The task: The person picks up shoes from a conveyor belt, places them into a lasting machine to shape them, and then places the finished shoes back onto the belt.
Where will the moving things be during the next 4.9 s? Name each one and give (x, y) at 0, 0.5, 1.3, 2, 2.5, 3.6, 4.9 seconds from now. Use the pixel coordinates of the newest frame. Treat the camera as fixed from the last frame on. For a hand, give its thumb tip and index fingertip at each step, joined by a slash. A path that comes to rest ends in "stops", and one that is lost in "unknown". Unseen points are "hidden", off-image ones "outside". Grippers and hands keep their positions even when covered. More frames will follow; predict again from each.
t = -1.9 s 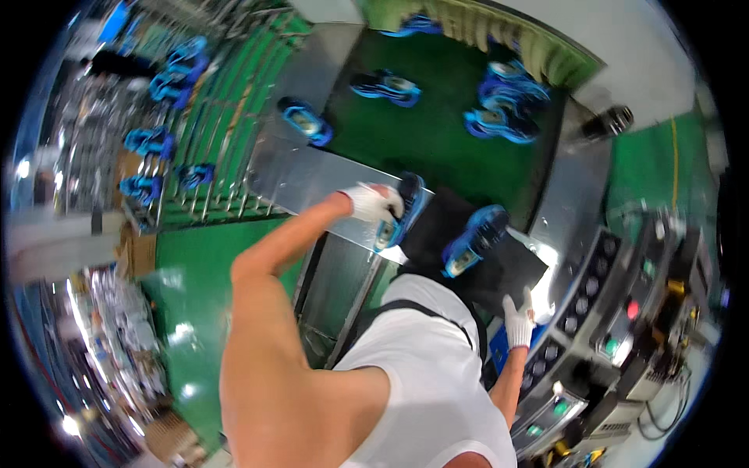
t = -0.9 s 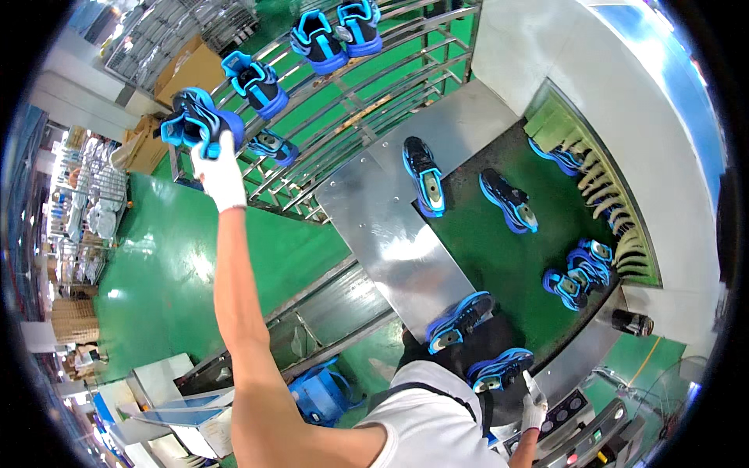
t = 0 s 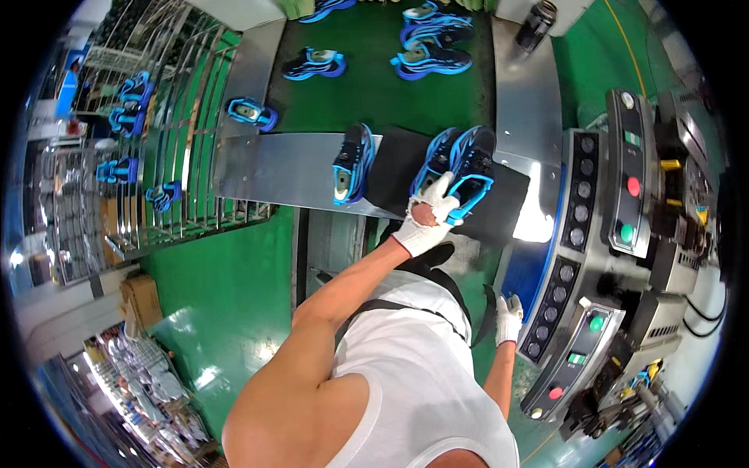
black and blue sneaker: (470, 173) (477, 198) (475, 239) hidden hidden hidden (468, 186)
black and blue sneaker: (314, 64) (314, 64) (314, 72) (567, 206) (540, 384) (611, 342) (658, 285)
black and blue sneaker: hidden (636, 370) (636, 370) (636, 370) (636, 370) (541, 248) (525, 213)
left hand: (460, 219)/(456, 208) (447, 236)/(458, 209) (309, 60)/(301, 61) (609, 229)/(608, 227) (634, 376)/(645, 361) (530, 247)/(533, 211) (490, 195)/(487, 179)
right hand: (500, 299)/(513, 296) (503, 302)/(516, 301) (487, 339)/(496, 341) (568, 251)/(594, 238) (538, 418)/(545, 409) (627, 337)/(621, 344) (522, 221)/(523, 224)

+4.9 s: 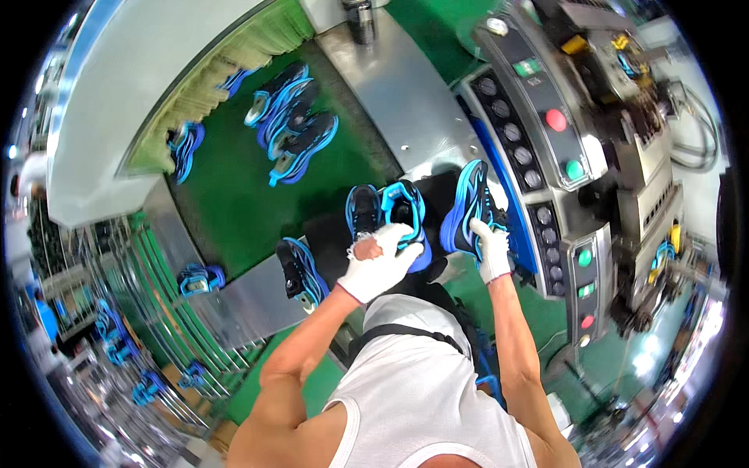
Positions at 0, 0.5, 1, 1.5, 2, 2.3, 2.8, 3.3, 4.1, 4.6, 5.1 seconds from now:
black and blue sneaker: (406, 220) (524, 228) (544, 306) (549, 344) stops
black and blue sneaker: (472, 208) (515, 283) (469, 337) (481, 386) hidden hidden hidden hidden hidden hidden hidden
black and blue sneaker: (304, 147) (304, 147) (304, 147) (304, 147) (304, 147) (316, 27) (353, 22) (415, 24) (523, 71) outside outside
black and blue sneaker: (627, 64) (627, 64) (627, 64) (627, 64) (627, 64) (627, 64) (627, 64) (627, 64) outside outside (384, 16)
left hand: (421, 250)/(411, 232) (503, 242)/(513, 226) (528, 279)/(535, 288) (523, 252)/(540, 260) (316, 5)/(312, 4) (319, 40)/(308, 32) (347, 33)/(336, 23) outside outside outside (381, 32)/(362, 22)
right hand: (472, 224)/(476, 220) (503, 296)/(508, 291) (467, 320)/(445, 338) (500, 377)/(483, 383) (497, 139)/(517, 139) (468, 119)/(484, 112) (446, 79)/(457, 75) (451, 40)/(430, 35) (533, 64)/(534, 70) outside outside

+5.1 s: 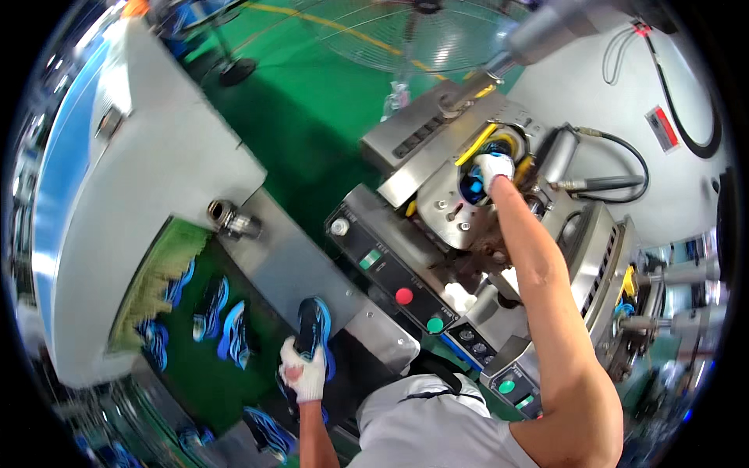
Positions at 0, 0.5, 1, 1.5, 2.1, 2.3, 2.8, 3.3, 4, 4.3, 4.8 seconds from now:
black and blue sneaker: (624, 314) (624, 314) (624, 314) (624, 314) (624, 314) (624, 314) (624, 314) (581, 316) (547, 360) (426, 394) (371, 335)
black and blue sneaker: (486, 171) (483, 182) (507, 168) stops
black and blue sneaker: (312, 336) (315, 313) (322, 317) stops
black and blue sneaker: (234, 335) (234, 335) (235, 318) (247, 325) (356, 369) (415, 375) (537, 407) (522, 431) (571, 345) (562, 293) (585, 294)
left hand: (316, 351)/(288, 340) (334, 323)/(307, 311) (246, 315)/(225, 302) (239, 308)/(240, 312) (330, 346)/(354, 342) (396, 351)/(408, 346) (531, 401)/(547, 383) (577, 323)/(574, 298) (519, 360)/(523, 329) (391, 397)/(385, 367) (374, 356)/(351, 339)
right hand: (470, 157)/(475, 159) (473, 208)/(492, 177) (426, 324)/(447, 291) (381, 387)/(397, 359) (355, 409)/(381, 370) (422, 407)/(442, 372) (535, 437)/(543, 417) (517, 457)/(513, 455) (578, 371)/(576, 368) (571, 297)/(571, 301) (571, 301)/(590, 298)

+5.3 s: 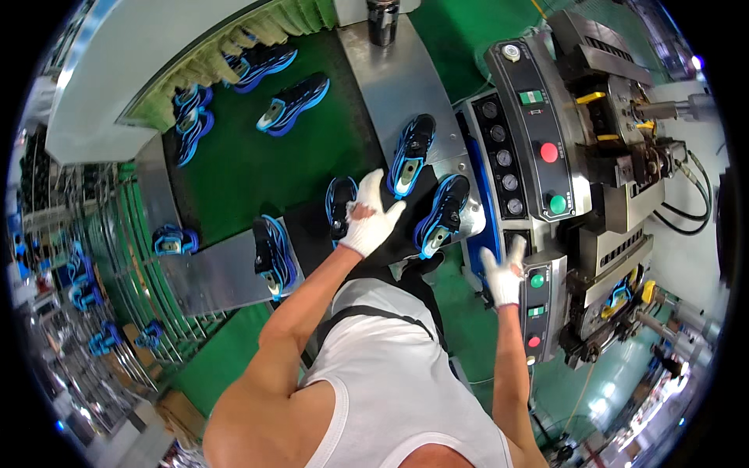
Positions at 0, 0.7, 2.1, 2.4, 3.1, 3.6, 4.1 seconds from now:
black and blue sneaker: (341, 208) (341, 208) (341, 208) (341, 208) (335, 234) (350, 270) (384, 138)
black and blue sneaker: (441, 215) (477, 286) hidden hidden hidden hidden hidden
black and blue sneaker: (411, 156) (460, 244) outside hidden hidden hidden hidden
left hand: (400, 204)/(381, 175) (424, 266)/(418, 219) (378, 212)/(377, 193) (323, 243)/(316, 215) (340, 240)/(330, 224) (327, 255)/(328, 245) (381, 145)/(387, 128)
right hand: (482, 253)/(521, 236) (459, 290)/(457, 286) (466, 370)/(477, 359) (466, 308)/(480, 294) (415, 247)/(422, 227) (363, 309)/(373, 256) (434, 298)/(456, 284)

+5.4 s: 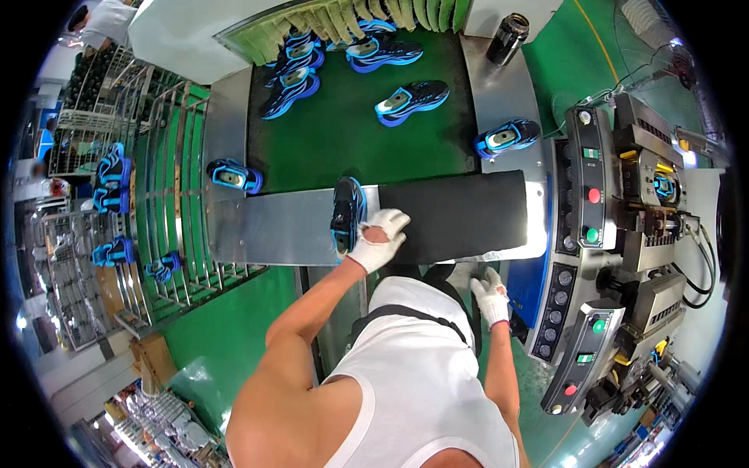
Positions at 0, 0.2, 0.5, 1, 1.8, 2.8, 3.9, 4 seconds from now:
black and blue sneaker: (348, 216) (349, 214) (344, 210) (333, 222) (304, 342) (249, 235) (239, 232) (239, 232)
black rectangular mat: (452, 216) (454, 216) (454, 216) (444, 211) (280, 244) (243, 220) stops
left hand: (400, 237)/(404, 220) (345, 235)/(337, 215) (351, 230)/(318, 208) (318, 226)/(307, 220) (294, 351)/(285, 352) (245, 240)/(235, 237) (405, 124)/(394, 91) (413, 124)/(409, 101)
right hand: (473, 282)/(490, 269) (481, 292)/(496, 280) (464, 272)/(479, 251) (433, 238)/(445, 211) (305, 269)/(294, 259) (373, 248)/(368, 239) (477, 364)/(479, 363) (466, 376)/(466, 376)

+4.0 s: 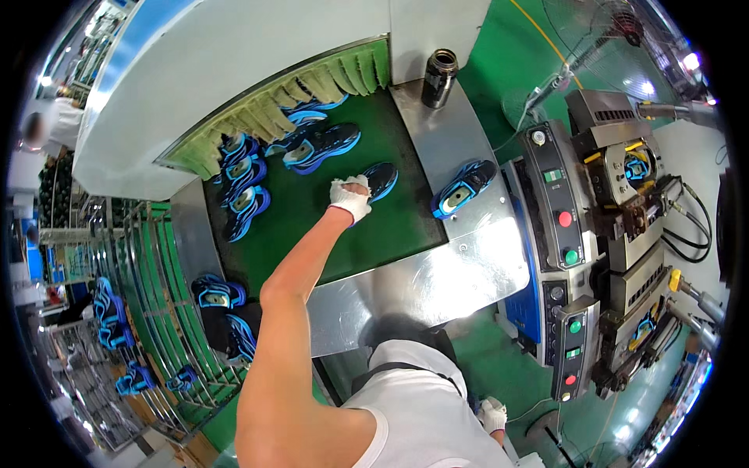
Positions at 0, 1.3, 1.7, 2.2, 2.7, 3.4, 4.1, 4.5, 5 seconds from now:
black and blue sneaker: (637, 167) (635, 169) (656, 180) (475, 263) (437, 264) (449, 264) stops
black and blue sneaker: (373, 184) (608, 350) (641, 293) (624, 179) (619, 167) (647, 169) stops
black and blue sneaker: (246, 213) (246, 213) (246, 213) (246, 213) (246, 213) (246, 213) (265, 224) (437, 275) (556, 378)
left hand: (369, 200)/(359, 175) (630, 178)/(632, 153) (648, 178)/(651, 148) (470, 278)/(460, 254) (438, 290)/(423, 270) (445, 284)/(428, 260) (243, 214)/(247, 218) (422, 233)/(427, 241) (616, 389)/(624, 386)
right hand: (482, 400)/(483, 398) (602, 367)/(599, 353) (635, 310)/(633, 302) (619, 173)/(620, 174) (614, 158)/(613, 161) (563, 253)/(585, 235) (501, 314)/(523, 294) (497, 337)/(514, 305) (560, 385)/(561, 374)

